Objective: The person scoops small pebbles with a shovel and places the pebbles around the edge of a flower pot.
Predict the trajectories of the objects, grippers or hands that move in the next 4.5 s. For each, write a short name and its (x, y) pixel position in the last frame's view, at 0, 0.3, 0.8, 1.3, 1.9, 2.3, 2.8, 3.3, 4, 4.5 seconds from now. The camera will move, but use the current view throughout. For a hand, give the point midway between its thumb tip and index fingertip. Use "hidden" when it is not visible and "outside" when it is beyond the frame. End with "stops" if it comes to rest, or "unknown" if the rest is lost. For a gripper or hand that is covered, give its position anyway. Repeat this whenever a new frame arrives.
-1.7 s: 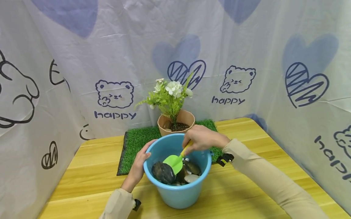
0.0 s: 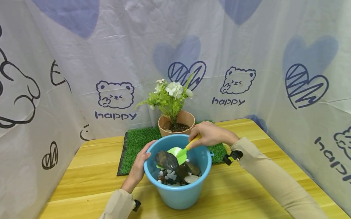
green shovel with yellow handle: (182, 153) (181, 151) (183, 148) (186, 142) (190, 132) (190, 126) (190, 123) (188, 123) stops
large dark gray stone: (167, 160) (167, 158) (168, 153) (172, 145) (176, 133) (176, 126) (176, 123) (174, 124) (174, 126) (172, 129)
right hand: (187, 145) (187, 143) (190, 140) (194, 137) (197, 129) (198, 124) (195, 121) (192, 121) (192, 118) (189, 120)

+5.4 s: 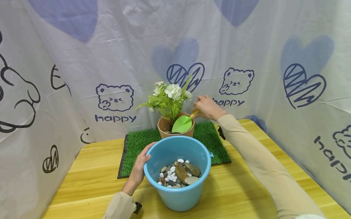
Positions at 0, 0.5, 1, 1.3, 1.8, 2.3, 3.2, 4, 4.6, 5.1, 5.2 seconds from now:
green shovel with yellow handle: (186, 121) (186, 122) (186, 122) (186, 121) (187, 120) (186, 121) (183, 126) (183, 135) (185, 146) (188, 157) (190, 158)
right hand: (190, 116) (192, 118) (193, 117) (194, 117) (196, 118) (195, 120) (193, 125) (193, 133) (196, 142) (193, 151) (194, 152)

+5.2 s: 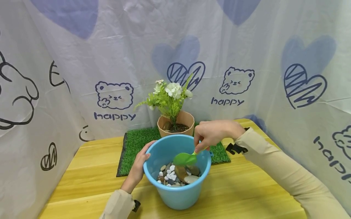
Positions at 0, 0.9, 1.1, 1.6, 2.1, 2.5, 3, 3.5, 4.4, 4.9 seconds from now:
green shovel with yellow handle: (190, 158) (195, 164) (193, 160) (191, 151) (195, 161) (191, 163) (190, 162) (191, 162) (182, 155) (180, 155)
oval gray-brown stone: (193, 170) (195, 169) (196, 169) (192, 162) (191, 158) (186, 159) (185, 158) (184, 160) (170, 159) (168, 158)
right hand: (194, 151) (199, 158) (198, 154) (196, 145) (193, 151) (188, 151) (193, 150) (200, 150) (189, 152) (186, 151)

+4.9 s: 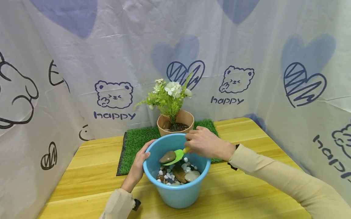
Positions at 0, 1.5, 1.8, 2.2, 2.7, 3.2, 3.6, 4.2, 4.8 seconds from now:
green shovel with yellow handle: (179, 154) (182, 146) (184, 144) (185, 140) (186, 134) (190, 124) (193, 122) (194, 123) (192, 120)
oval gray-brown stone: (167, 157) (168, 148) (170, 144) (171, 140) (172, 132) (178, 122) (183, 120) (184, 120) (184, 118)
right hand: (186, 150) (190, 143) (192, 140) (194, 137) (195, 132) (197, 124) (199, 123) (200, 123) (197, 121)

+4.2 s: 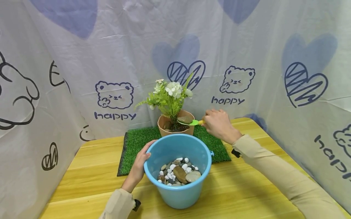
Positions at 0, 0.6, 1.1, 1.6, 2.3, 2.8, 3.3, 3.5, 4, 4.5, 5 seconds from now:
green shovel with yellow handle: (195, 123) (192, 120) (190, 118) (190, 117) (191, 117) (189, 116) (188, 120) (188, 117) (186, 112) (187, 117) (187, 121)
right hand: (200, 123) (198, 121) (196, 120) (197, 119) (199, 119) (193, 117) (190, 119) (189, 116) (188, 111) (189, 118) (190, 120)

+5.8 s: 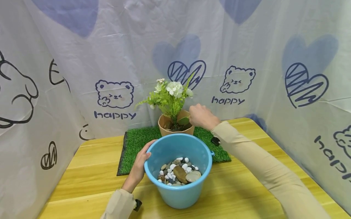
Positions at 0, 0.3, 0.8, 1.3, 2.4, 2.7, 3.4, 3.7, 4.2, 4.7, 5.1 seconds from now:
green shovel with yellow handle: (185, 120) (186, 117) (186, 116) (186, 123) (181, 128) (180, 135) (183, 148) (184, 150) (184, 151) stops
right hand: (191, 119) (190, 119) (193, 118) (196, 126) (195, 127) (193, 133) (191, 141) (191, 142) stops

